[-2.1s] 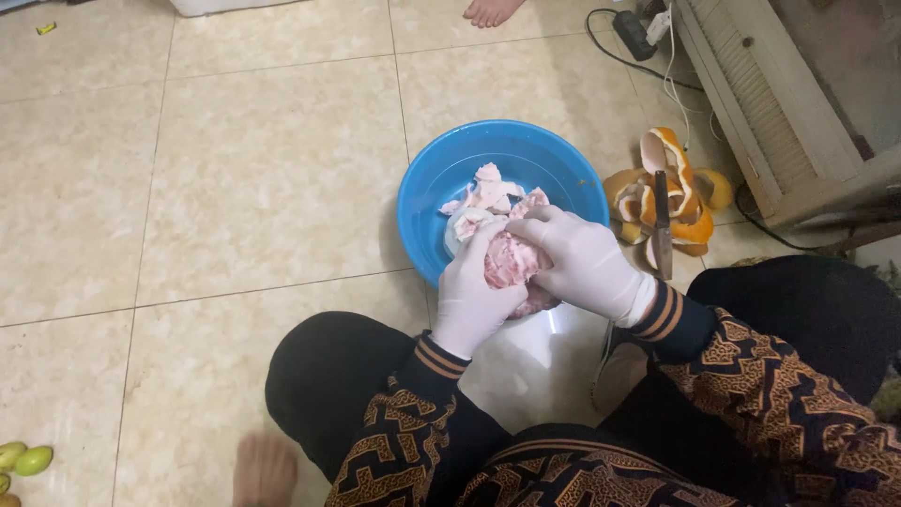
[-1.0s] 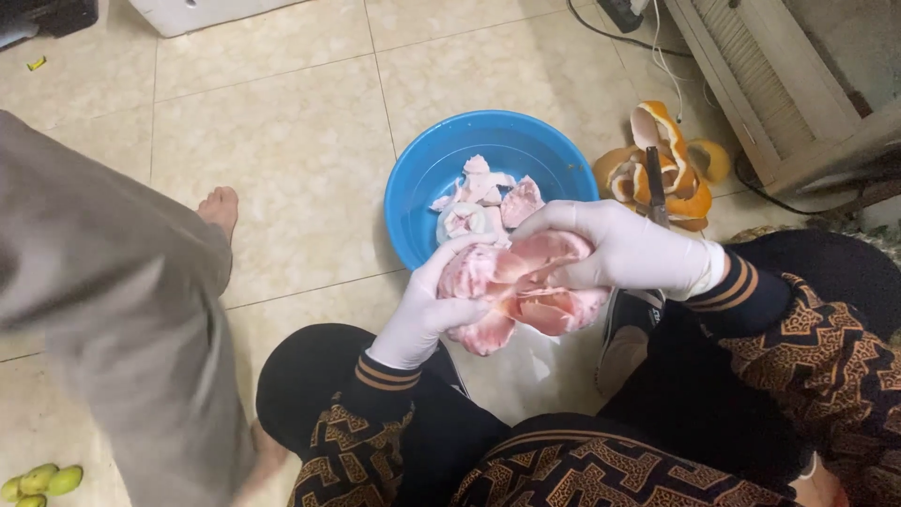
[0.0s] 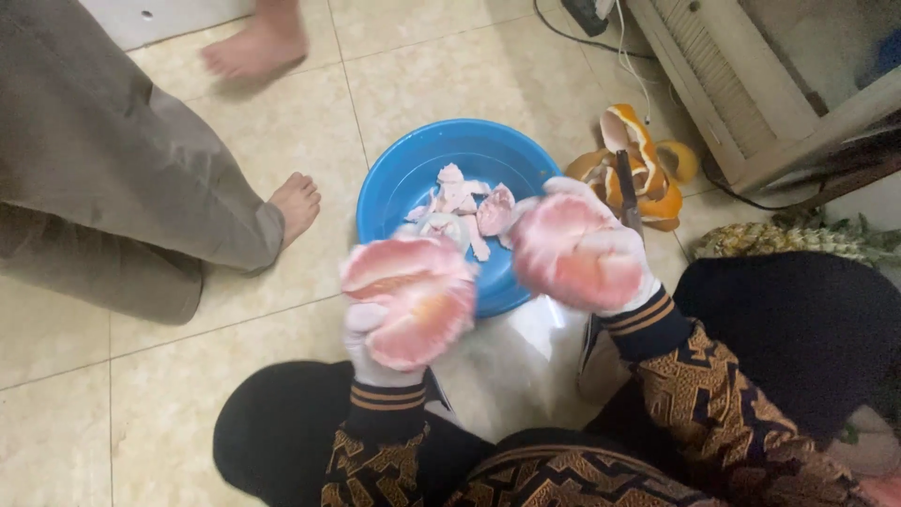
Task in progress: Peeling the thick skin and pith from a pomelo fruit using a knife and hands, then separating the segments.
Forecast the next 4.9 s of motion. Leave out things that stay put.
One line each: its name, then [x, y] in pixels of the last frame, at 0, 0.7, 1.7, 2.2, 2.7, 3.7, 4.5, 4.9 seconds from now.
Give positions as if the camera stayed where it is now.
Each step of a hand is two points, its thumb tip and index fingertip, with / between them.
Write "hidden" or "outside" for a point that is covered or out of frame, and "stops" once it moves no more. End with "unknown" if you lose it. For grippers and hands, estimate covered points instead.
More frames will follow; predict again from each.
peeled pink pomelo half: [408, 300] [445, 218] [475, 213] stops
peeled pink pomelo half: [574, 253] [557, 233] [529, 235] [518, 235] stops
whole pomelo with white pith: [442, 231] [442, 231] [438, 248] [436, 254] [435, 259] [388, 204] [402, 397] [394, 403]
left hand: [387, 319]/[364, 248] [445, 196]/[425, 191] [422, 202]/[402, 194] [410, 243]/[399, 248] [419, 256]/[419, 278] [430, 264]/[344, 210] [409, 435]/[339, 374] [399, 442]/[329, 372]
right hand: [570, 202]/[560, 191] [558, 226]/[572, 188] unknown

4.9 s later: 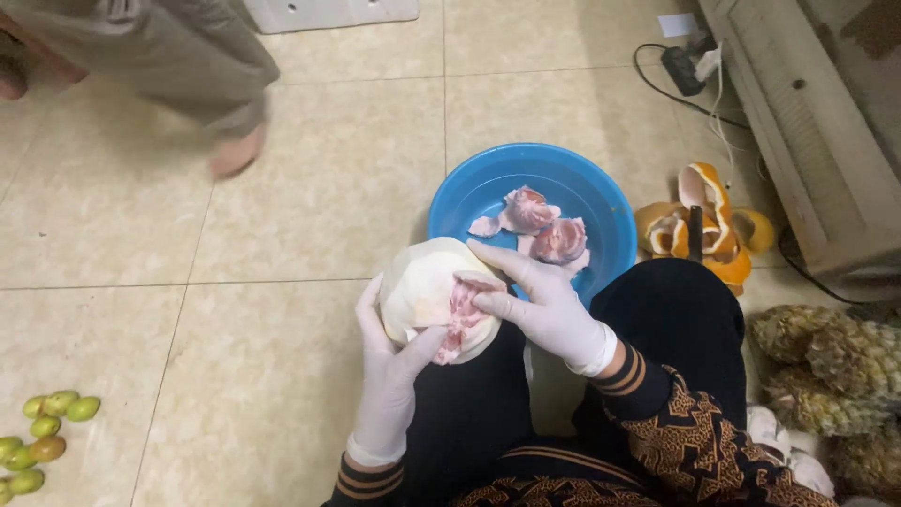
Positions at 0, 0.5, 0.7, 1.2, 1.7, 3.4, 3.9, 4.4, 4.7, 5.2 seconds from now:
whole pomelo with white pith: [441, 300] [432, 302] [424, 305] [442, 321] [462, 336] [429, 321] [425, 334] [485, 295] [452, 345] [451, 363]
left hand: [436, 336]/[386, 273] [433, 339]/[383, 275] [419, 345]/[375, 281] [451, 372]/[394, 283] [467, 392]/[409, 298] [404, 365]/[410, 255] [395, 386]/[411, 273] [424, 382]/[417, 290] [451, 399]/[411, 299] [443, 412]/[407, 314]
right hand: [481, 303]/[476, 250] [481, 247]/[469, 238] [474, 259]/[458, 238] [469, 261]/[463, 261] [431, 238]/[432, 232] unknown

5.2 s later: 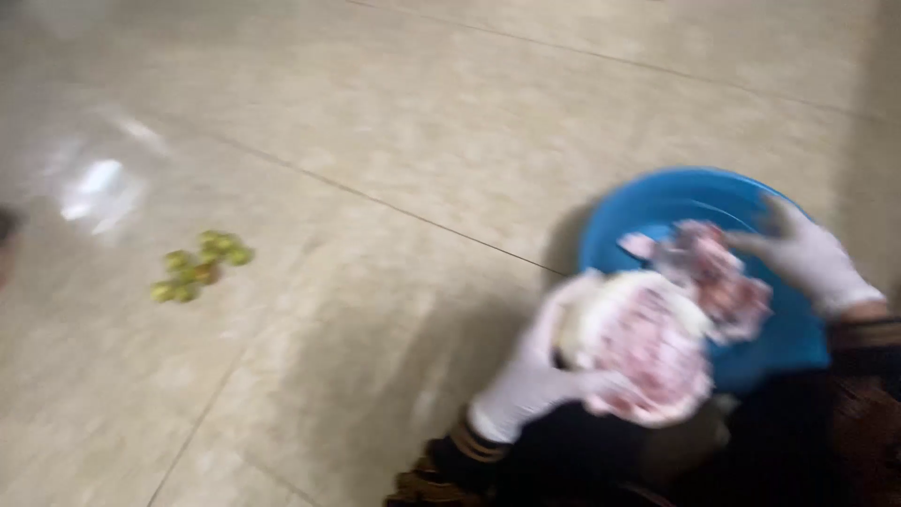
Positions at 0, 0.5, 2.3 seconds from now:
whole pomelo with white pith: [636, 348] [616, 338] [579, 309]
left hand: [617, 391]/[596, 283] [603, 379]/[585, 273] [545, 302]/[545, 276]
right hand: [729, 247]/[762, 202] [675, 362]/[654, 288] [697, 255]/[709, 212]

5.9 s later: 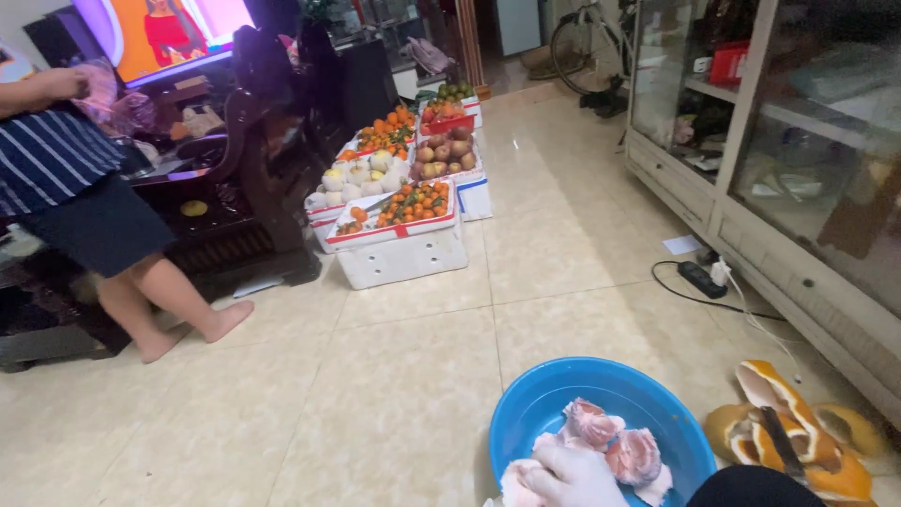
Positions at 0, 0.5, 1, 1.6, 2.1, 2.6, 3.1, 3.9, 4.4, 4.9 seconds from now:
right hand: [542, 481]/[525, 472] [603, 448]/[594, 441] outside outside outside outside/[540, 504] outside [610, 460]/[611, 415] outside [631, 492]/[642, 492]

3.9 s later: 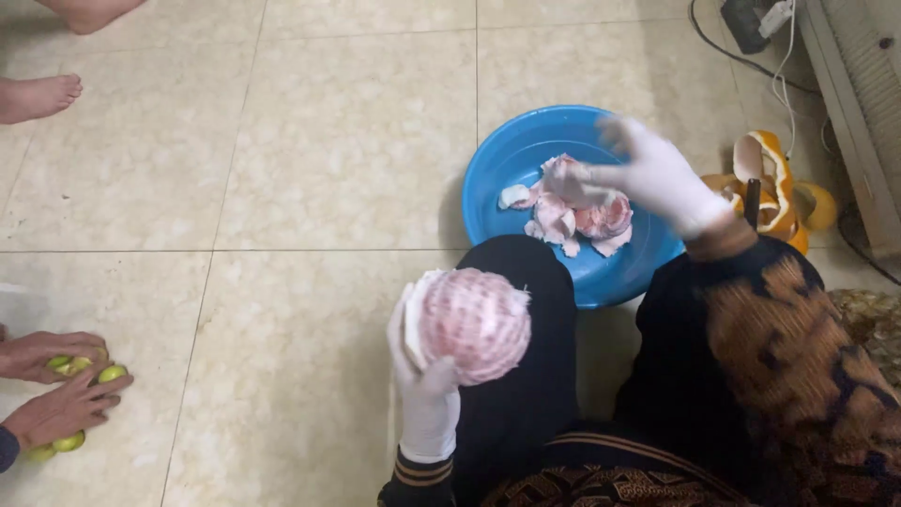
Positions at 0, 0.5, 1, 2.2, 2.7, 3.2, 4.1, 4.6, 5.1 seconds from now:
whole pomelo with white pith: [469, 325] [472, 317] [445, 326] [485, 296] [489, 304] [489, 305] [501, 301] [504, 310] [485, 334]
large piece of pomelo pith: hidden hidden hidden hidden hidden hidden [496, 233] [468, 236] [542, 164]
left hand: [460, 366]/[415, 290] [455, 348]/[415, 281] [397, 350]/[407, 302] [492, 312]/[438, 234] [513, 320]/[451, 236] [518, 330]/[449, 237] [549, 330]/[474, 250] [518, 348]/[471, 263] [505, 383]/[445, 293]
right hand: [583, 181]/[597, 132] [522, 300]/[525, 291] [589, 212]/[598, 212] [492, 314]/[460, 235] [507, 285]/[496, 258] [504, 272]/[492, 241] [485, 223]/[497, 227] [458, 203]/[465, 195] [554, 139]/[562, 136]

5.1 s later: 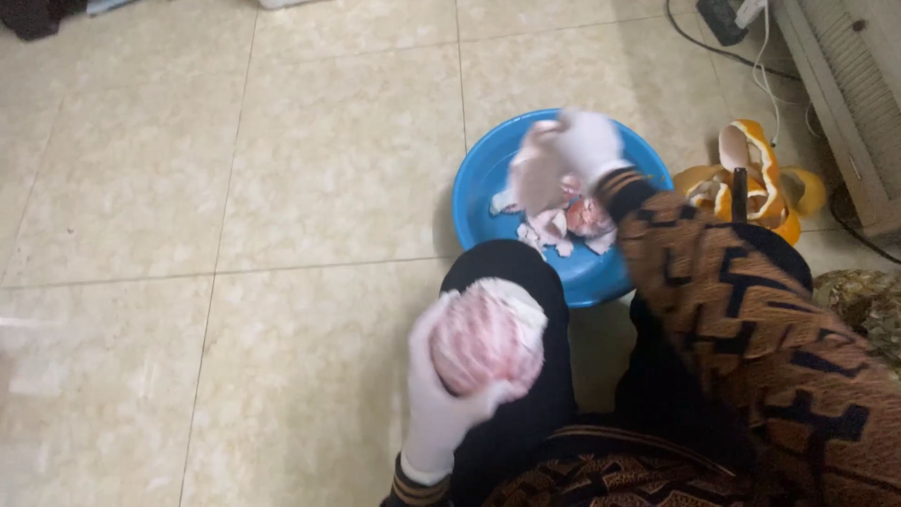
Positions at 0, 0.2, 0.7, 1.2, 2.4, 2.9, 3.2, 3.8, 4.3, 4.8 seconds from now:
whole pomelo with white pith: [487, 338] [476, 320] [489, 316] [482, 314] [524, 299] [557, 288] [508, 293] [476, 303] [475, 302] [469, 293]
large piece of pomelo pith: [538, 169] [569, 216] [569, 216] [569, 216] [569, 216] [569, 216] [569, 216] [569, 216] [569, 216] hidden
left hand: [510, 386]/[446, 300] [483, 358]/[428, 281] [492, 348]/[444, 272] [484, 348]/[432, 270] [563, 363]/[517, 229] [490, 358]/[492, 224] [485, 305]/[450, 237] [505, 327]/[440, 251] [503, 322]/[436, 254] [502, 309]/[429, 255]
right hand: [549, 144]/[557, 140] [569, 189]/[580, 144] [537, 299]/[509, 261] [527, 306]/[492, 241] [611, 267]/[518, 231] [564, 367]/[592, 202] [553, 329]/[550, 242] [509, 284]/[523, 284] [507, 289]/[519, 282] [501, 273]/[507, 272]

